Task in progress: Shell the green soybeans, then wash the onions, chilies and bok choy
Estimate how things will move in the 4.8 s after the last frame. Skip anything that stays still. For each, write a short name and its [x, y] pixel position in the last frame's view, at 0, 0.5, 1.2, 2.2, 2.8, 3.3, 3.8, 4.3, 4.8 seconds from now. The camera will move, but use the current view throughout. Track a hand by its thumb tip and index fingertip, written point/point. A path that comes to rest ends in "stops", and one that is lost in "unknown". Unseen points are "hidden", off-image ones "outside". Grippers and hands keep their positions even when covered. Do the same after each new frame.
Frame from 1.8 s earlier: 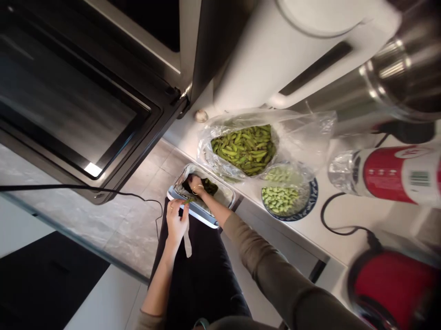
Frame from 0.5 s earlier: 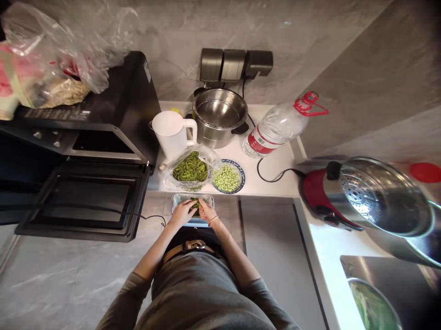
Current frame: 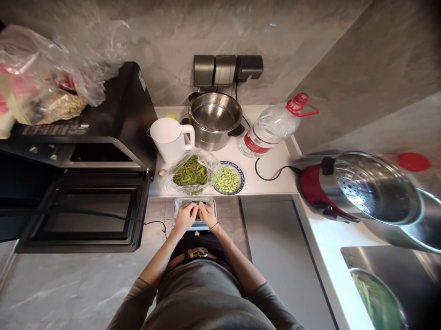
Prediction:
green soybean pod: hidden hidden hidden [200, 192] [207, 202] [206, 206] [205, 206] [204, 197] [196, 220]
left hand: [196, 206]/[198, 210] [195, 204]/[195, 213] [190, 212]/[196, 207] [198, 192]/[200, 190] [206, 204]/[207, 210] [206, 204]/[206, 212] [203, 203]/[207, 213] [204, 200]/[207, 200] [197, 221]/[198, 223]
right hand: [200, 202]/[201, 214] [195, 211]/[198, 216] [225, 190]/[222, 186] [205, 188]/[209, 200] [208, 198]/[209, 206] [208, 202]/[211, 210] [208, 205]/[208, 212] [207, 200]/[203, 198] [207, 209]/[208, 207]

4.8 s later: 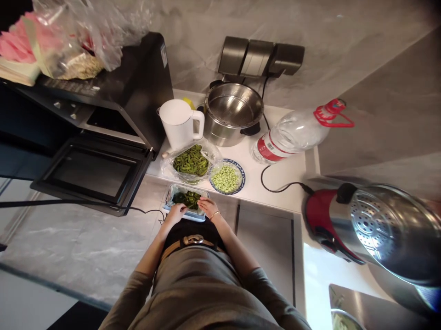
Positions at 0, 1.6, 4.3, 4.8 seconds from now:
green soybean pod: [187, 208] hidden [176, 205] [176, 205]
left hand: [187, 209]/[188, 211] [178, 205]/[180, 206] [173, 208]/[177, 210] [173, 208]/[177, 210]
right hand: [200, 200]/[201, 199] [187, 195]/[186, 195] stops

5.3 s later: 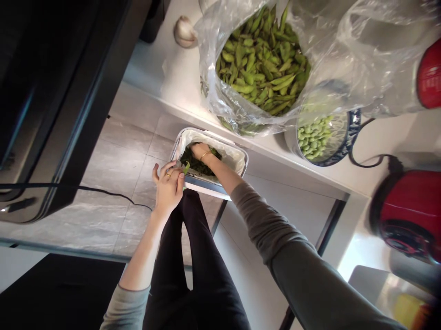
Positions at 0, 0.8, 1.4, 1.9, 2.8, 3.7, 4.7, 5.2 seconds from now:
green soybean pod: [185, 169] [258, 171] [245, 156] [235, 172] hidden hidden hidden hidden
green soybean pod: hidden hidden hidden hidden hidden [240, 86] [243, 164] [233, 169]
left hand: [181, 174]/[186, 176] [259, 175]/[253, 184] [247, 156]/[236, 176] [234, 173]/[225, 178] [210, 168]/[211, 163] [251, 87]/[251, 83] [234, 174]/[230, 179] [223, 176]/[225, 165]

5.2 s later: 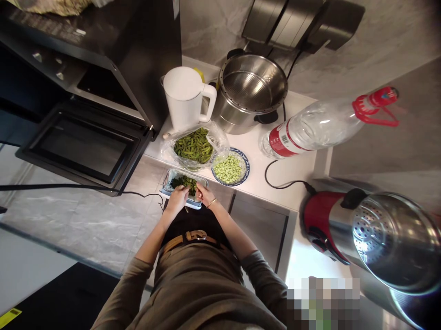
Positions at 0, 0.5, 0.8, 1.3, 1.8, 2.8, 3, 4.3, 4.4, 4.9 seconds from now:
green soybean pod: [192, 188] [195, 186] [193, 186] [184, 183] hidden hidden hidden hidden hidden hidden
left hand: [187, 192]/[191, 187] [193, 187]/[194, 193] [190, 184]/[191, 191] [185, 183]/[185, 187] [188, 159]/[191, 156] [195, 180]/[194, 180] [196, 179]/[195, 184] [197, 190]/[195, 197] [195, 190]/[194, 196] [193, 189]/[194, 189]

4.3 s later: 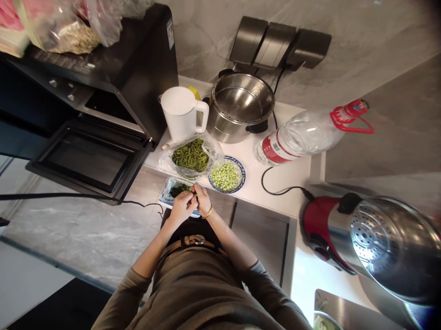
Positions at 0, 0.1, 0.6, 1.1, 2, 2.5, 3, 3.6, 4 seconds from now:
left hand: [194, 198]/[192, 205] [192, 198]/[191, 204] [190, 196]/[191, 197] [192, 198]/[192, 203] [189, 197]/[191, 202] [184, 193]/[185, 200] [184, 196]/[186, 201] [185, 191]/[186, 200] [186, 194]/[184, 197]

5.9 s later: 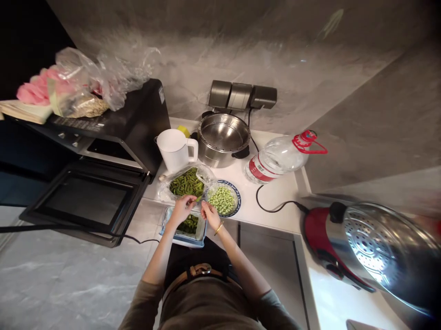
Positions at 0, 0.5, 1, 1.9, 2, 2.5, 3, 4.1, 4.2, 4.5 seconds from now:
green soybean pod: [198, 199] [192, 219] [191, 222] hidden hidden hidden hidden hidden hidden hidden
left hand: [194, 202]/[197, 199] [189, 220]/[192, 225] [189, 228]/[188, 223] [190, 236]/[190, 239] [190, 237]/[190, 240] [188, 245]/[184, 245] [185, 232]/[184, 234] [186, 200]/[188, 197] [186, 191]/[187, 188] [185, 188]/[184, 185]
right hand: [201, 201]/[203, 213] [193, 212]/[197, 222] [193, 218]/[197, 227] [186, 230]/[192, 239] [186, 232]/[192, 240] [186, 241]/[185, 246] [182, 225]/[187, 231] [223, 202]/[222, 194] [220, 204]/[219, 196] [214, 209]/[212, 203]

